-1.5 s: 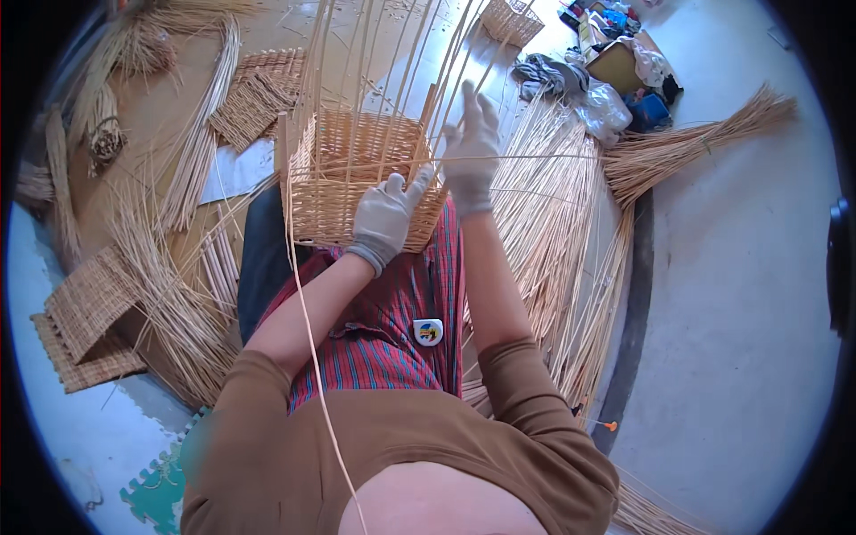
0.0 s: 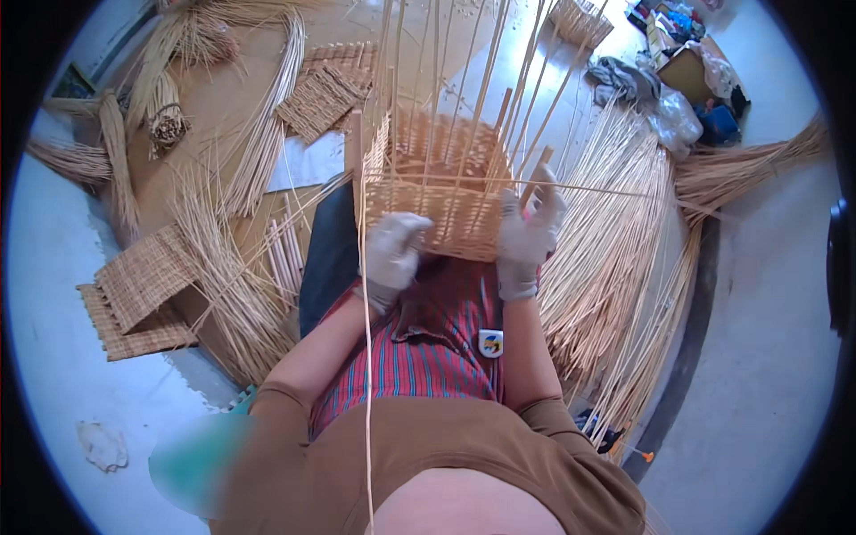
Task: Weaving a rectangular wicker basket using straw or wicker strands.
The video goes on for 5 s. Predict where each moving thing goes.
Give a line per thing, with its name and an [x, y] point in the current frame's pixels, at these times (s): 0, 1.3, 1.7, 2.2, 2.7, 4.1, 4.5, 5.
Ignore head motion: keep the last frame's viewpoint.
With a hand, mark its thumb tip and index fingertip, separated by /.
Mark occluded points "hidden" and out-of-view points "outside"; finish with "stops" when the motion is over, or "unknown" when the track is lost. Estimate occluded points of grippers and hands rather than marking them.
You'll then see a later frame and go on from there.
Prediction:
thin wicker strand: [368, 361] [368, 361] [368, 361] [368, 361] [368, 361] [368, 361] [370, 235] [455, 190]
left hand: [423, 234]/[428, 220] [385, 220]/[397, 176] [390, 210]/[409, 174] [457, 209]/[479, 183] [367, 204]/[363, 197] [451, 220]/[454, 176] [379, 182]/[362, 171] [408, 226]/[414, 190]
right hand: [504, 190]/[539, 170] [466, 182]/[461, 175] [511, 180]/[529, 161] [556, 231]/[559, 211] [365, 255]/[358, 231] [471, 151]/[483, 132] [391, 244]/[390, 233] [459, 185]/[450, 180]

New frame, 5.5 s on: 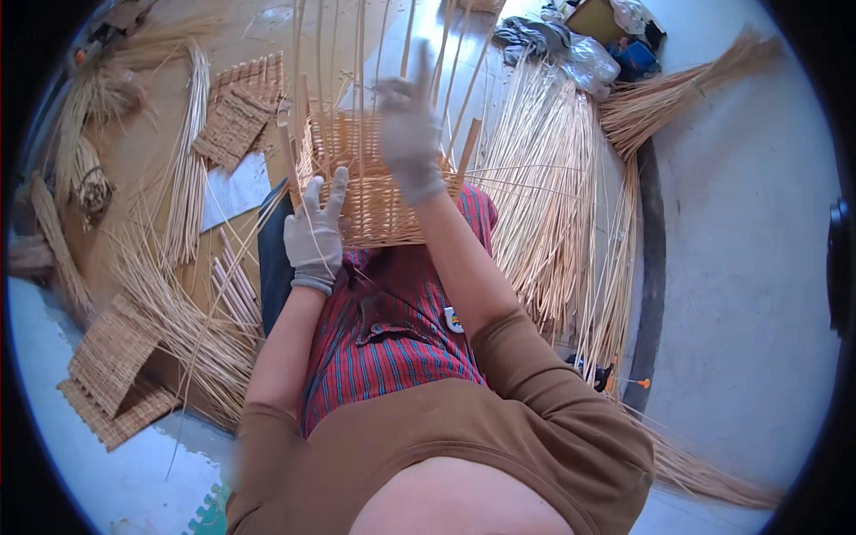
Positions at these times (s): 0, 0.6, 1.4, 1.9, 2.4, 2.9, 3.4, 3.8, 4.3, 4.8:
thin wicker strand: [395, 91] [496, 179] hidden hidden hidden hidden hidden hidden hidden hidden
thin wicker strand: hidden hidden [407, 177] [447, 173] [476, 170] [488, 177] hidden hidden hidden hidden
left hand: [339, 219]/[340, 172] [391, 199]/[412, 163] [322, 196]/[314, 180] [310, 194]/[292, 196] [371, 206]/[373, 162] [402, 197]/[421, 161] [320, 224]/[301, 194] [311, 220]/[302, 189] [354, 221]/[352, 168] [298, 197]/[292, 182]
right hand: [388, 99]/[406, 57] [489, 205]/[497, 178] [391, 182]/[392, 176] [426, 175]/[422, 169] [465, 174]/[466, 157] [475, 178]/[466, 175] [422, 150]/[422, 131] [387, 191]/[377, 189] [412, 142]/[417, 105] [280, 256]/[265, 228]

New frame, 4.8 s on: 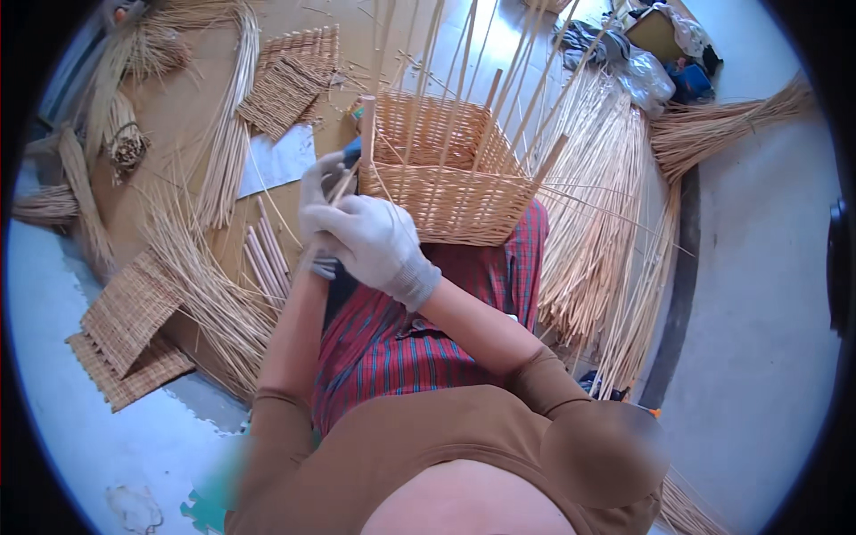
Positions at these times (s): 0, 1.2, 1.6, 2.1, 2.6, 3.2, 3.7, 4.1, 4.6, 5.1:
rectangular wicker basket: [444, 170] [425, 166] [431, 191] [442, 190] [437, 190] [429, 192] [428, 188] stops
thin wicker strand: hidden hidden hidden [417, 320] [358, 341] [419, 106] [523, 165] [550, 128] hidden hidden
thin wicker strand: hidden hidden hidden hidden hidden hidden hidden hidden [343, 237] [443, 151]
left hand: [348, 180]/[343, 164] [479, 203]/[477, 172] [468, 247]/[471, 195] [380, 201]/[381, 165] [367, 209]/[361, 182] [375, 189]/[357, 175] [414, 216]/[400, 193] [451, 204]/[475, 176] [351, 216]/[335, 205] [371, 190]/[363, 173]
right hand: [327, 244]/[315, 214] [503, 235]/[507, 216] [482, 238]/[492, 223] [402, 260]/[408, 230] [375, 289]/[360, 276] [426, 109]/[445, 69] [513, 160]/[508, 155] [525, 210]/[535, 185] [351, 260]/[335, 247] [417, 160]/[416, 158]

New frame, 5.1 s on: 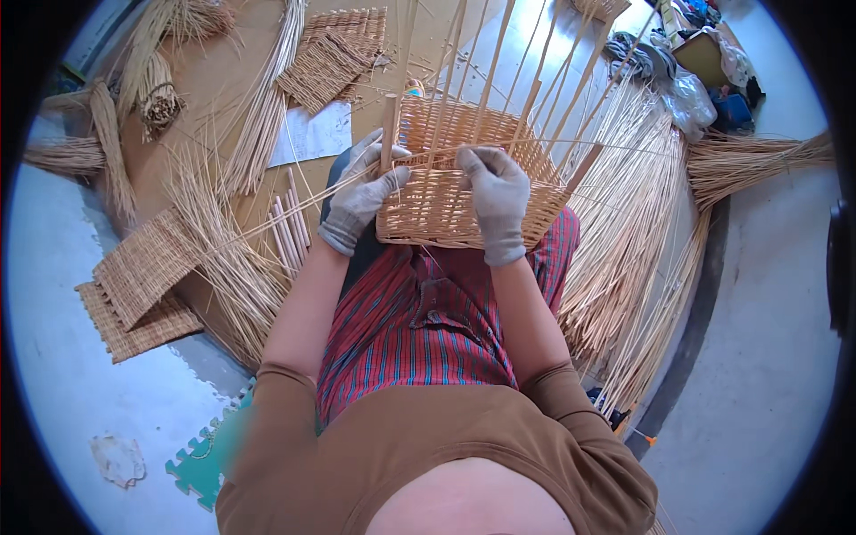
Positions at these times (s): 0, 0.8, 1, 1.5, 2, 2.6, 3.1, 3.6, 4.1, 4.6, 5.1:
rectangular wicker basket: [465, 177] [472, 180] [476, 180] [472, 183] [475, 178] [473, 179] [473, 183] [460, 178] [474, 179] [476, 183] [437, 170]
thin wicker strand: [488, 147] [532, 184] [480, 95] hidden hidden hidden hidden hidden hidden hidden hidden
thin wicker strand: hidden hidden hidden hidden [394, 289] [480, 151] [513, 181] [543, 181] hidden hidden hidden
left hand: [410, 175]/[405, 157] [438, 211]/[429, 164] [442, 214]/[445, 159] [386, 187]/[377, 176] [396, 186]/[372, 159] [405, 156]/[395, 157] [396, 172]/[378, 170] [466, 207]/[484, 162] [383, 175]/[369, 158] [397, 172]/[382, 147] [333, 137]/[339, 128]
right hand: [461, 153]/[460, 150] [514, 178]/[513, 176] [488, 107]/[503, 84] [494, 224]/[486, 213] [401, 257]/[383, 238] [481, 170]/[492, 136] [518, 178]/[519, 169] [552, 180]/[558, 141] [337, 226]/[334, 195] [413, 268]/[392, 251] [524, 320]/[523, 320]

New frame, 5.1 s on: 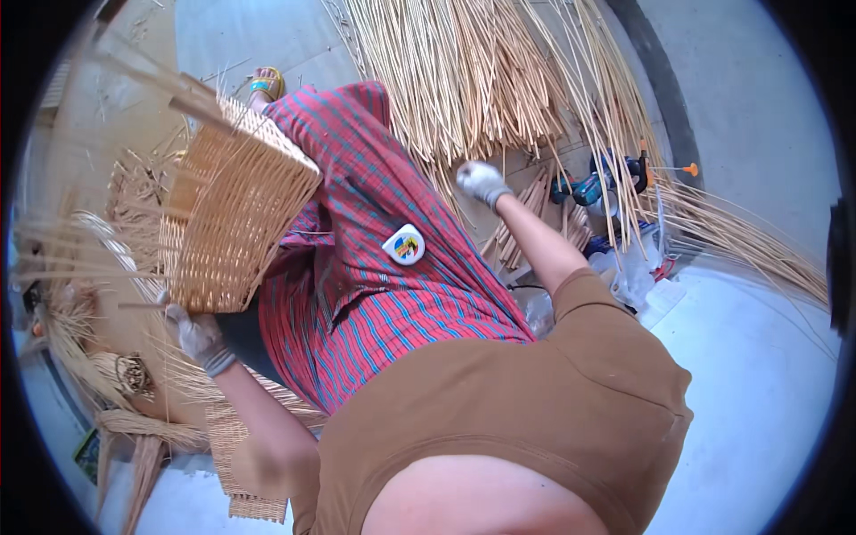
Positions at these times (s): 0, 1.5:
rectangular wicker basket: [234, 207] [208, 227]
left hand: [165, 313]/[166, 292] [230, 297]/[206, 296]
right hand: [451, 177]/[454, 174] [498, 87]/[478, 90]

